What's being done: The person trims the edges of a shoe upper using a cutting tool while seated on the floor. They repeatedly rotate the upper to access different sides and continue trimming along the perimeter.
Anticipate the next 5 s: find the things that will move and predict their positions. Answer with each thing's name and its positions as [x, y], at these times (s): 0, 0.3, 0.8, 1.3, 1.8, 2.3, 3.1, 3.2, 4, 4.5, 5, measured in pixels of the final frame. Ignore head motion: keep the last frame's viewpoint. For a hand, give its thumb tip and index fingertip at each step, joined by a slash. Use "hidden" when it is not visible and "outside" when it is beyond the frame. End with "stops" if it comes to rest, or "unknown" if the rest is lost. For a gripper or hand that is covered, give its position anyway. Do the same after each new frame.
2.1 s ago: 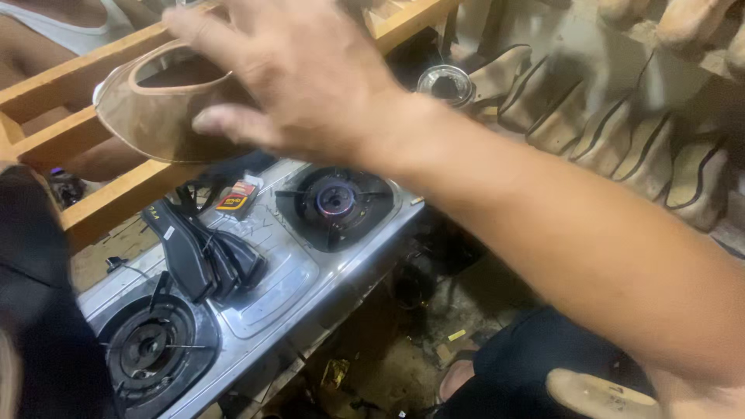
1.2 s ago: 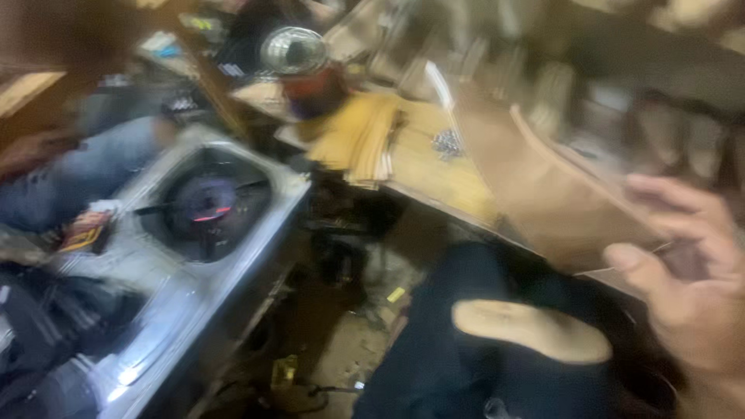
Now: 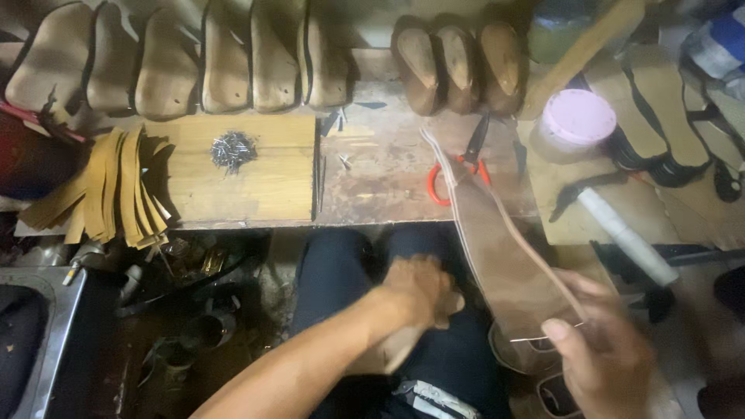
brown leather shoe upper: [512, 256] [534, 252] [383, 302] [403, 271] [384, 305] [360, 295] [370, 299] [371, 297] [368, 293] [361, 305] [372, 324]
wooden shoe last: [402, 338] [419, 301] [423, 313] [401, 342] [416, 257] [405, 287] [397, 288] [398, 286] [394, 282] [394, 302] [399, 340]
left hand: [450, 323]/[444, 289] [414, 283]/[391, 265] [304, 312]/[304, 302] [340, 373]/[332, 328] [337, 302]/[336, 268] [276, 296]/[305, 281] [311, 291]/[314, 299] [314, 291]/[314, 298] [310, 283]/[310, 292] [291, 308]/[292, 313] [287, 342]/[286, 345]
right hand: [550, 325]/[556, 288] [571, 333]/[583, 288] [467, 341]/[464, 325] [482, 319]/[486, 304] [481, 333]/[478, 317] [453, 314]/[451, 302] [457, 291]/[453, 263] [455, 288]/[450, 263] [448, 286]/[447, 265] [461, 311]/[457, 278] [466, 350]/[459, 311]

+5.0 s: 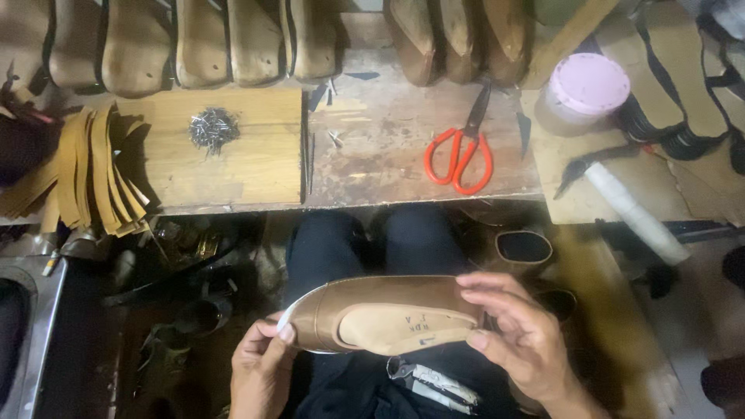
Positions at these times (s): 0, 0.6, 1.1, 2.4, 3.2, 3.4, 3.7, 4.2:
brown leather shoe upper: [372, 310] [371, 317] [372, 322] [343, 338] [363, 317] [399, 332] [435, 362] [408, 365]
wooden shoe last: [402, 326] [400, 331] [401, 341] [340, 341] [360, 323] [397, 332] [386, 336] [370, 341]
white-handled pincers: [432, 383] [432, 383] [432, 383] [432, 383] [462, 340] [469, 360] [490, 397] [512, 391]
left hand: [286, 329]/[284, 332] [287, 328]/[289, 328] [285, 329]/[285, 332] [339, 346]/[344, 296] [354, 306]/[348, 276] [404, 346]/[395, 302] [439, 381]/[433, 326] [454, 406]/[457, 344]
right hand: [472, 338]/[464, 297] [474, 357]/[461, 314] [473, 377]/[459, 338] [351, 343]/[351, 307] [476, 369]/[464, 333] [493, 410]/[459, 354] outside outside

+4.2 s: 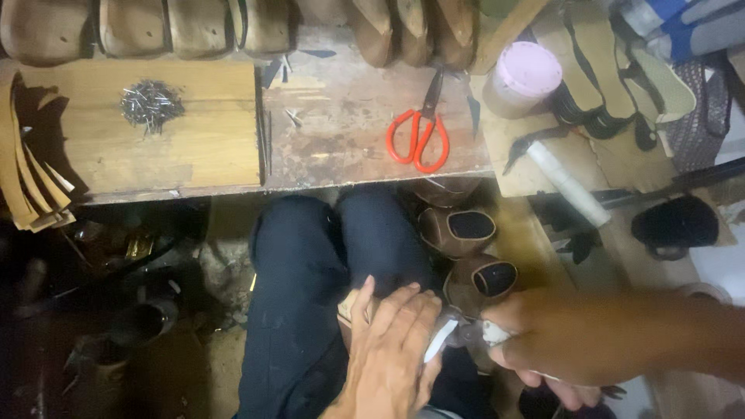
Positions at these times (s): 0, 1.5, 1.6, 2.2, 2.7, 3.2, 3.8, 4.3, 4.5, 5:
brown leather shoe upper: [390, 326] [386, 310] [379, 307] [374, 302] [360, 291] [347, 278] [350, 266] [322, 263] [321, 265] [363, 316]
wooden shoe last: [353, 308] [390, 309] [384, 305] [377, 305] [363, 296] [347, 280] [376, 241] [340, 265] [339, 269] [371, 358]
white-handled pincers: [483, 334] [444, 303] [432, 298] [431, 304] [396, 273] [388, 301] [414, 351] stops
left hand: [434, 356]/[434, 300] [392, 285]/[404, 248] [387, 267]/[394, 251] [370, 273]/[376, 241] [343, 275]/[356, 223] [329, 263]/[337, 216] [250, 239]/[254, 196] [292, 262]/[296, 237] [293, 269]/[295, 243] [329, 338]/[334, 311]
right hand: [506, 356]/[516, 367] [431, 311]/[440, 314] [424, 309]/[436, 313] [413, 301]/[401, 304] [397, 287]/[394, 282] [397, 320]/[397, 311] [413, 305]/[406, 270] [385, 310]/[396, 272] [380, 328]/[394, 289] [407, 321]/[406, 308]

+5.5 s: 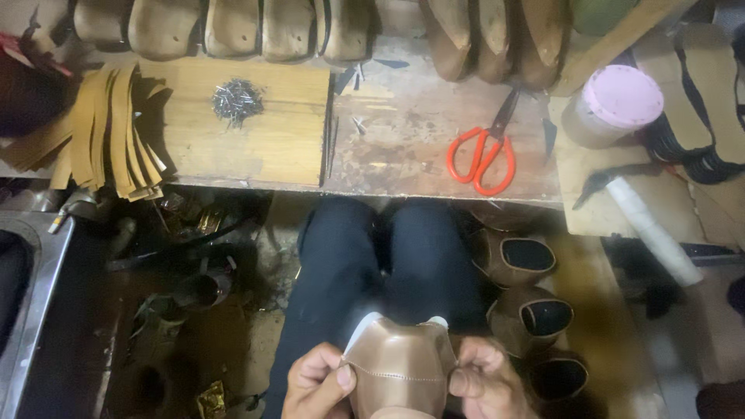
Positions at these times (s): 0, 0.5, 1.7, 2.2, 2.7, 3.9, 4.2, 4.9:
brown leather shoe upper: [398, 370] [405, 374] [374, 278] [370, 281] [365, 270] [368, 275] [370, 279] [373, 281]
wooden shoe last: [402, 413] outside [374, 281] [357, 290] [349, 280] [353, 286] stops
white-handled pincers: hidden hidden [683, 379] [456, 297] [447, 273] [460, 278] [466, 288] [480, 300]
left hand: [349, 367]/[349, 372] [390, 369]/[417, 366] [422, 304]/[410, 270] [419, 300]/[410, 281] [412, 284]/[407, 265] [419, 297]/[413, 271] [422, 304]/[415, 278] [421, 310]/[410, 290]
right hand: [456, 379]/[453, 376] [469, 357]/[429, 351] [639, 383]/[630, 322] [461, 305]/[454, 307] [437, 282]/[439, 276] [453, 288]/[450, 294] [460, 301]/[463, 308] [468, 295]/[459, 304]

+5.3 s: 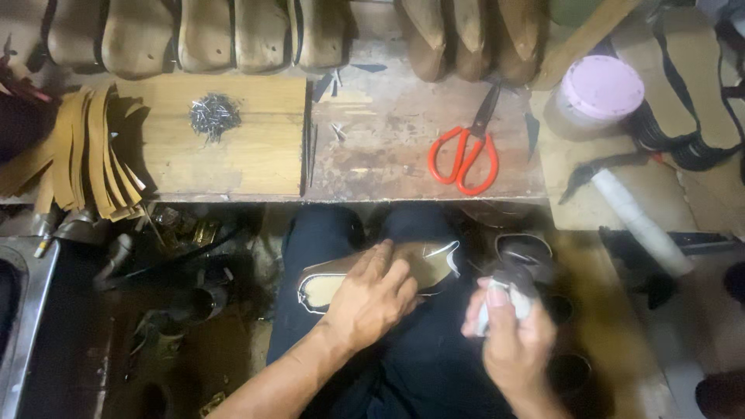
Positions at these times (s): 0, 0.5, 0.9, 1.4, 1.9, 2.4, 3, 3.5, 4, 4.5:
brown leather shoe upper: [372, 275] [367, 278] [373, 272] [377, 275] [388, 289] [370, 262] [371, 256] [376, 255] [372, 248] [382, 248]
wooden shoe last: [359, 283] [353, 285] [337, 275] [373, 249] [374, 264] [358, 241] [357, 236] [360, 237] [356, 230] [361, 234]
white-handled pincers: [503, 293] [448, 297] [481, 308] [375, 342] [386, 359] [360, 310] [367, 310] [383, 313] [377, 297] [380, 301]
left hand: [416, 302]/[403, 284] [414, 308]/[403, 283] [438, 264]/[421, 243] [325, 312]/[318, 277] [329, 351]/[333, 315] [321, 304]/[320, 275] [329, 297]/[335, 262] [337, 300]/[341, 263] [332, 283]/[335, 250] [346, 282]/[339, 266]
right hand: [466, 285]/[456, 289] [440, 305]/[443, 312] [465, 315]/[452, 295] [372, 352]/[363, 344] [390, 384]/[383, 350] [356, 323]/[361, 305] [371, 328]/[380, 313] [387, 328]/[377, 312] [378, 307]/[375, 287] [393, 324]/[389, 297]

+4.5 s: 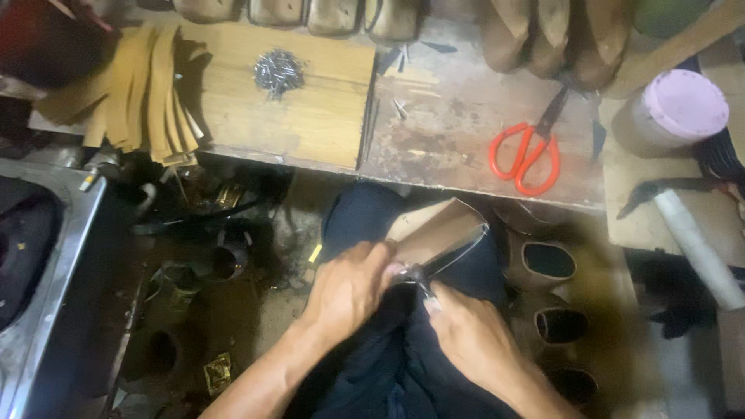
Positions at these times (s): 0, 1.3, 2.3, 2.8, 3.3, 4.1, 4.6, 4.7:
brown leather shoe upper: [436, 239] [406, 249] [368, 259] [321, 229] [366, 283] outside outside outside
wooden shoe last: [417, 221] [413, 254] [391, 269] [334, 245] [345, 302] outside outside outside
white-handled pincers: [424, 291] [504, 261] [462, 316] [368, 323] [405, 346] [429, 330] [438, 334] [439, 334]
left hand: [396, 267]/[389, 250] [362, 283]/[369, 244] [321, 255]/[348, 243] [308, 280]/[308, 248] [327, 283]/[337, 277] outside outside outside
right hand: [435, 315]/[433, 288] [480, 273]/[483, 265] [432, 320]/[447, 282] [382, 313]/[368, 277] [414, 338]/[409, 319] [432, 318]/[431, 301] [437, 325]/[435, 305] [440, 329]/[438, 307]

